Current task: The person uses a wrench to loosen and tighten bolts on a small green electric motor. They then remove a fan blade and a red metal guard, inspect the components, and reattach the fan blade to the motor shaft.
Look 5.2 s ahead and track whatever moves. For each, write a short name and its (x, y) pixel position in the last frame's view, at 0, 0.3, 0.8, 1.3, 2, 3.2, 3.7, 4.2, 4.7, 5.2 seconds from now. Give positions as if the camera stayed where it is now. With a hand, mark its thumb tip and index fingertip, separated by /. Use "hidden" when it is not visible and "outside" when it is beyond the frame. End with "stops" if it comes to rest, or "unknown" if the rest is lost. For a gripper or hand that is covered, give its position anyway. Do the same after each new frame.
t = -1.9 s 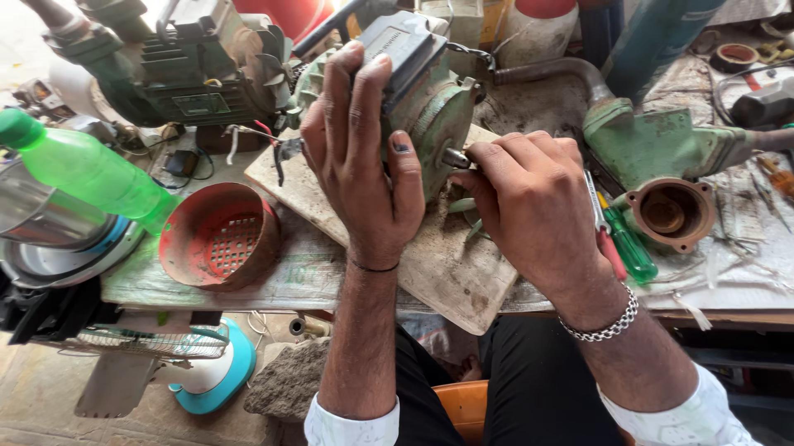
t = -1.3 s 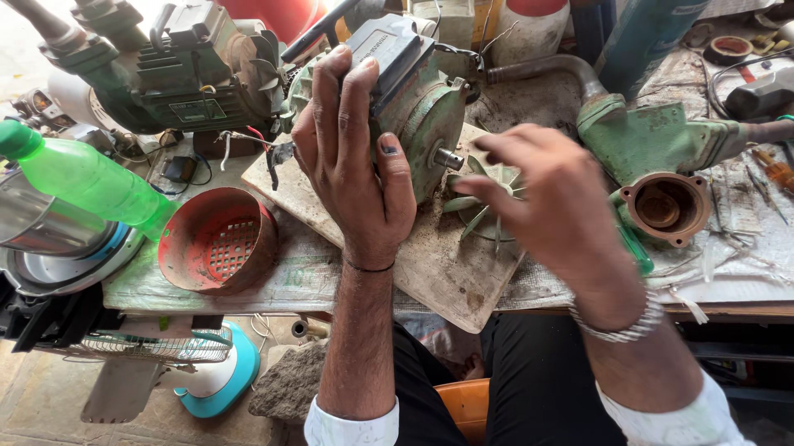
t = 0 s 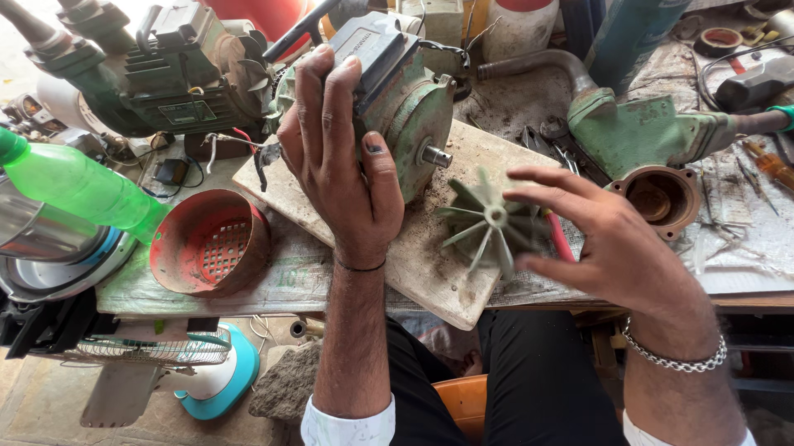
green plastic fan blade: (494, 221) (492, 211) (503, 207) (470, 162) (450, 152) (465, 202) (479, 228) (466, 208) (489, 196) (507, 212)
left hand: (372, 131)/(348, 73) (371, 132)/(345, 73) (375, 130)/(351, 72) (376, 126)/(351, 71) (473, 199)/(348, 72) (485, 206)/(359, 124) (482, 236)/(370, 167) (481, 218)/(367, 145) (496, 230)/(374, 139) (491, 216)/(402, 148)
right hand: (520, 261)/(515, 199) (491, 258)/(539, 163) (472, 273)/(515, 173) (442, 238)/(497, 139) (424, 210)/(460, 132) (451, 262)/(492, 187) (449, 270)/(498, 225) (462, 253)/(485, 198) (447, 264)/(507, 199) (486, 291)/(542, 232)

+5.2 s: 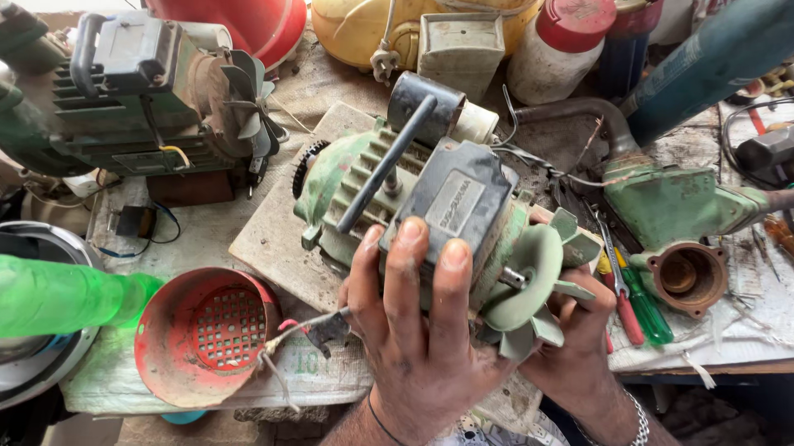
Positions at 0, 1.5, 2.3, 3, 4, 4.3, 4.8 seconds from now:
green plastic fan blade: (541, 280) (561, 325) (570, 331) (570, 331) (502, 281) (497, 277) (497, 273)
red and yellow handled pliers: (609, 275) (609, 275) (609, 275) (609, 275) (609, 275) (585, 250) (583, 252)
left hand: (540, 307)/(453, 245) (503, 293)/(476, 309) (504, 295)/(482, 313) (512, 306)/(485, 310) (503, 288)/(380, 245) (495, 282)/(380, 232) (496, 280)/(390, 225)
right hand: (497, 328)/(561, 280) (529, 362)/(591, 335) (546, 350)/(601, 330) (541, 350)/(610, 308) (547, 327)/(578, 286) (551, 301)/(574, 278) (560, 280)/(578, 271)

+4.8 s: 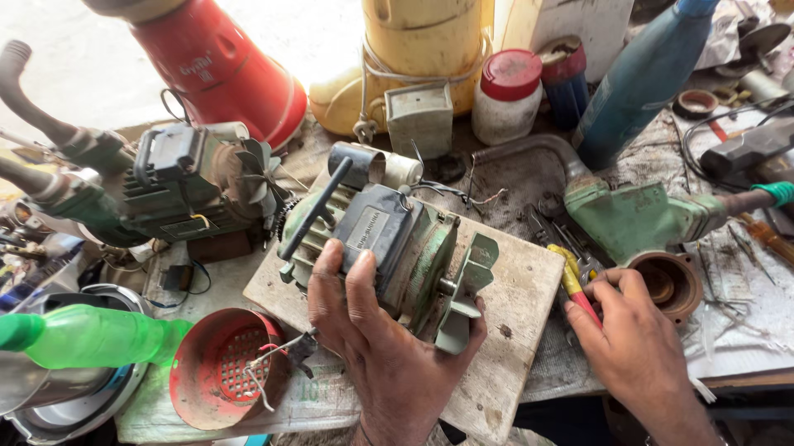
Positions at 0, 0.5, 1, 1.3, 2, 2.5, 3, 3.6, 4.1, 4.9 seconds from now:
green plastic fan blade: (466, 294) (466, 288) (464, 285) (457, 288) (463, 279) (448, 289) (479, 295) (463, 277) (454, 277) (433, 275)
red and yellow handled pliers: (571, 273) (644, 208) (698, 320) (548, 357) (478, 362) (471, 368) (516, 377) (499, 375) (476, 372) (480, 373)
left hand: (476, 303)/(365, 258) (475, 299)/(369, 251) (473, 295)/(364, 246) (471, 326)/(345, 244) (441, 299)/(340, 234) (443, 340)/(407, 307) (445, 344)/(436, 317) (451, 334)/(433, 314) (432, 333)/(419, 316) (411, 331)/(402, 318)
right hand: (570, 306)/(590, 296) (642, 277)/(625, 273) (633, 397)/(622, 365) (535, 417)/(519, 390) (465, 415)/(448, 383) (456, 421)/(436, 377) (502, 434)/(481, 404) (509, 445)/(484, 410) (481, 441)/(459, 409) outside/(444, 416)

